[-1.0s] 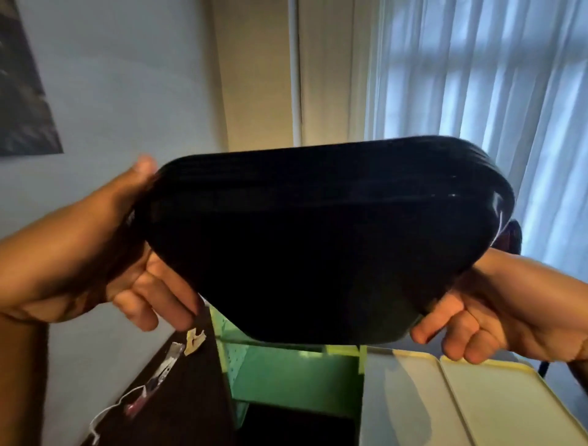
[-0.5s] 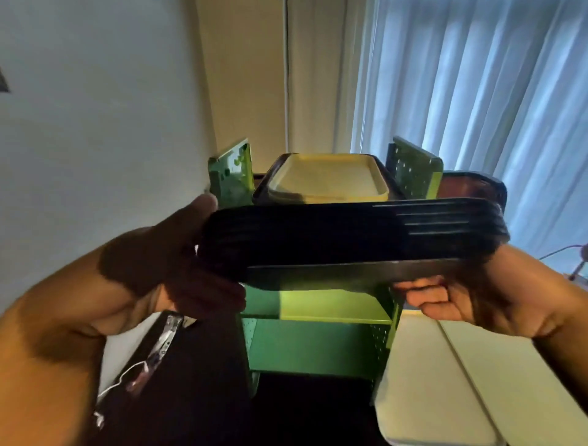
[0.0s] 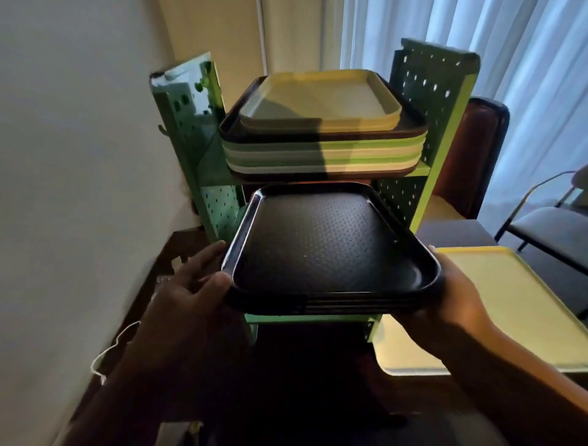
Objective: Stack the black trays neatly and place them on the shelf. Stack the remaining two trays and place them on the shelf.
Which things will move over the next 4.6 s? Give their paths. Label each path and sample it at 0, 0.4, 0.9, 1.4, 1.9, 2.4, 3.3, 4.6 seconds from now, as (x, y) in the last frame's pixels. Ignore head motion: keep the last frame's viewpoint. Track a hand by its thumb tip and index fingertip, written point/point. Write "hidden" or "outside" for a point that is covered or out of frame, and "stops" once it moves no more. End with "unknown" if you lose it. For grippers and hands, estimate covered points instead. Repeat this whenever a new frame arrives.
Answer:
stack of black trays: (326, 246) (315, 239) (324, 226) (315, 213) stops
off-white tray: (409, 331) (409, 331) (409, 331) (409, 331) (409, 331) (409, 331) (506, 278) (521, 296)
left hand: (238, 272)/(233, 244) (254, 277)/(242, 263) (273, 270)/(263, 256) (478, 303)/(479, 287) (502, 342)/(478, 328) (474, 341)/(467, 343) outside/(581, 332) (482, 332)/(461, 313)
right hand: (422, 249)/(405, 248) (382, 280)/(359, 307) (369, 263)/(359, 287) (488, 280)/(478, 291) (578, 320)/outside (552, 314)/(548, 304) (527, 291)/(520, 291) (570, 329)/(567, 319)

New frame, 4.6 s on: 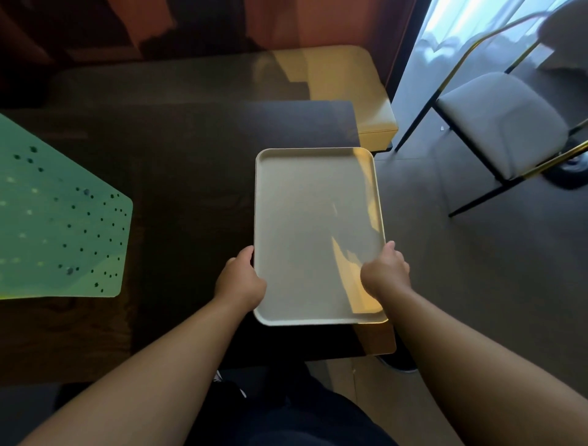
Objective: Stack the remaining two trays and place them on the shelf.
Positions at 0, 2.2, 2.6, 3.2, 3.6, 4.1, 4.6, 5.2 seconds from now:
off-white tray: (318, 235) outside outside outside outside outside outside outside

